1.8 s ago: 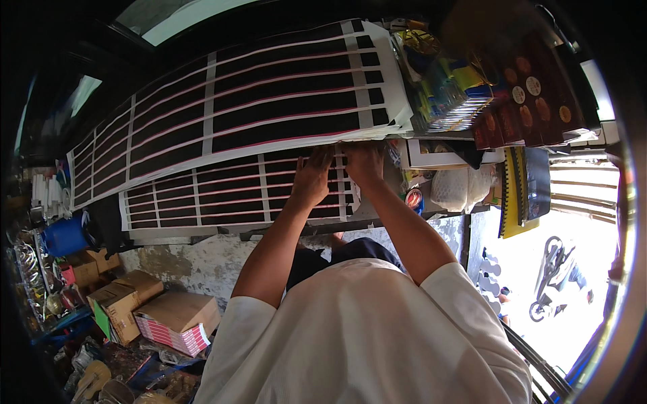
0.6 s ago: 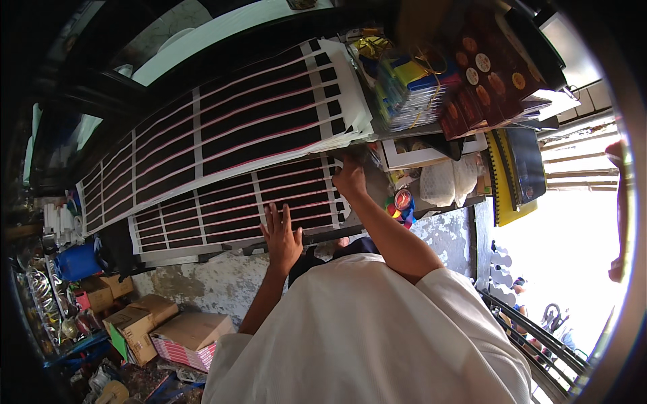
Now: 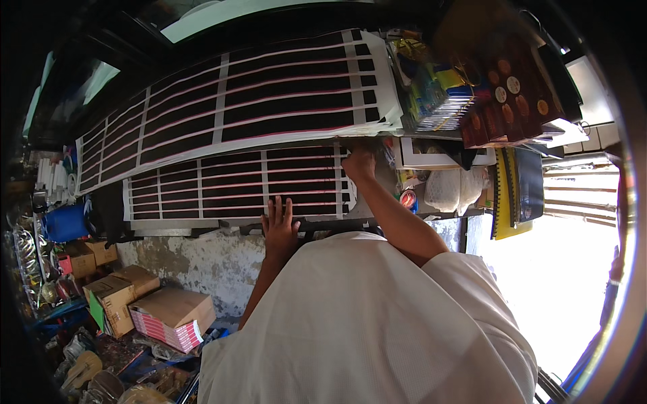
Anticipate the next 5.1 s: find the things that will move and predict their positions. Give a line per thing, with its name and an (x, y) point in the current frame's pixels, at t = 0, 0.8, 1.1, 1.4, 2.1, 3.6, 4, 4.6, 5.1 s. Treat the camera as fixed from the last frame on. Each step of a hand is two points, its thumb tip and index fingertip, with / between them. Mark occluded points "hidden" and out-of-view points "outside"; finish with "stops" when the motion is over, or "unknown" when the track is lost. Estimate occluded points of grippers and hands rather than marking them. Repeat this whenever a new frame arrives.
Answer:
right hand: (349, 157)/(352, 143) (345, 152)/(342, 137) (340, 151)/(337, 139) (336, 145)/(334, 140) (347, 159)/(347, 144) (343, 160)/(344, 147) (344, 159)/(343, 148) (346, 164)/(342, 151) (341, 160)/(343, 147)

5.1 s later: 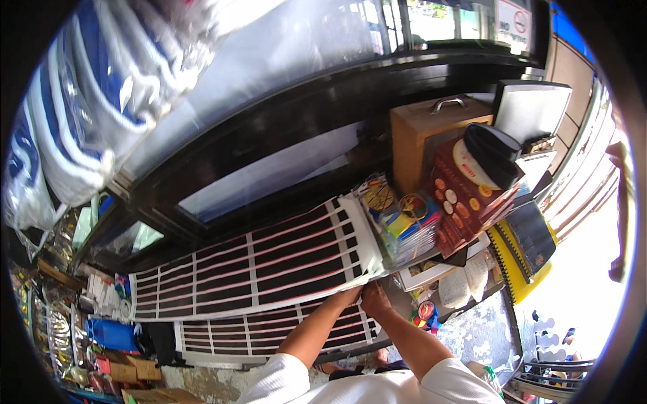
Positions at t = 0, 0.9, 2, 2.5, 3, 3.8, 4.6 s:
left hand: (361, 284)/(368, 269) (342, 297)/(343, 290) (355, 302)/(355, 295) (357, 298)/(357, 292) (355, 301)/(357, 293) (357, 315)/(355, 307) (358, 313)/(357, 302)
right hand: (364, 295)/(364, 284) (366, 295)/(361, 287) (369, 302)/(365, 291) (365, 300)/(363, 295) (366, 301)/(366, 297) (368, 312)/(366, 303) (368, 309)/(366, 301)

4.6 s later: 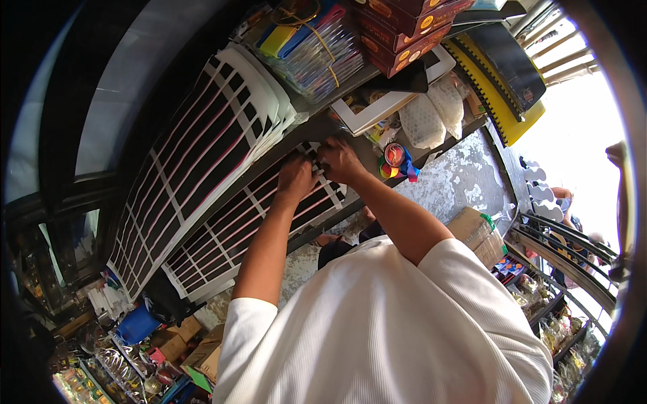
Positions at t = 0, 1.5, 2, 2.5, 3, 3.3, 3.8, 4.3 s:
left hand: (316, 175)/(310, 163) (325, 184)/(319, 175) (328, 180)/(321, 172) (320, 190)/(314, 185) (335, 207)/(331, 197) (336, 206)/(333, 203) (336, 213)/(332, 206) (340, 209)/(334, 204)
right hand: (325, 167)/(319, 159) (335, 177)/(327, 170) (334, 178)/(326, 169) (336, 177)/(329, 169) (356, 192)/(340, 174) (351, 186)/(346, 167) (340, 185)/(343, 166) (341, 183)/(342, 165)

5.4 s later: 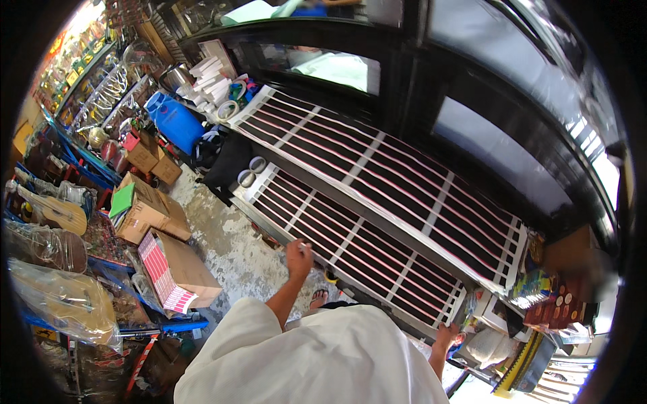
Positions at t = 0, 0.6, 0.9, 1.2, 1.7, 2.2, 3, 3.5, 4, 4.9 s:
long black sheet with pink and white stripes: (349, 240) (349, 245) (350, 257) (363, 288) (340, 368) (317, 222) (374, 151) (378, 162) stops
left hand: (310, 245)/(302, 239) (263, 196)/(256, 198) (276, 194)/(278, 200) (307, 224)/(302, 228) (305, 244)/(308, 251) (195, 104)/(214, 96) (242, 102)/(254, 98) (258, 110)/(265, 106) (283, 105)/(276, 90) (345, 144)/(341, 121)
right hand: (441, 324)/(449, 322) (451, 331)/(454, 330) (468, 339)/(473, 337) (486, 367)/(486, 365) unknown

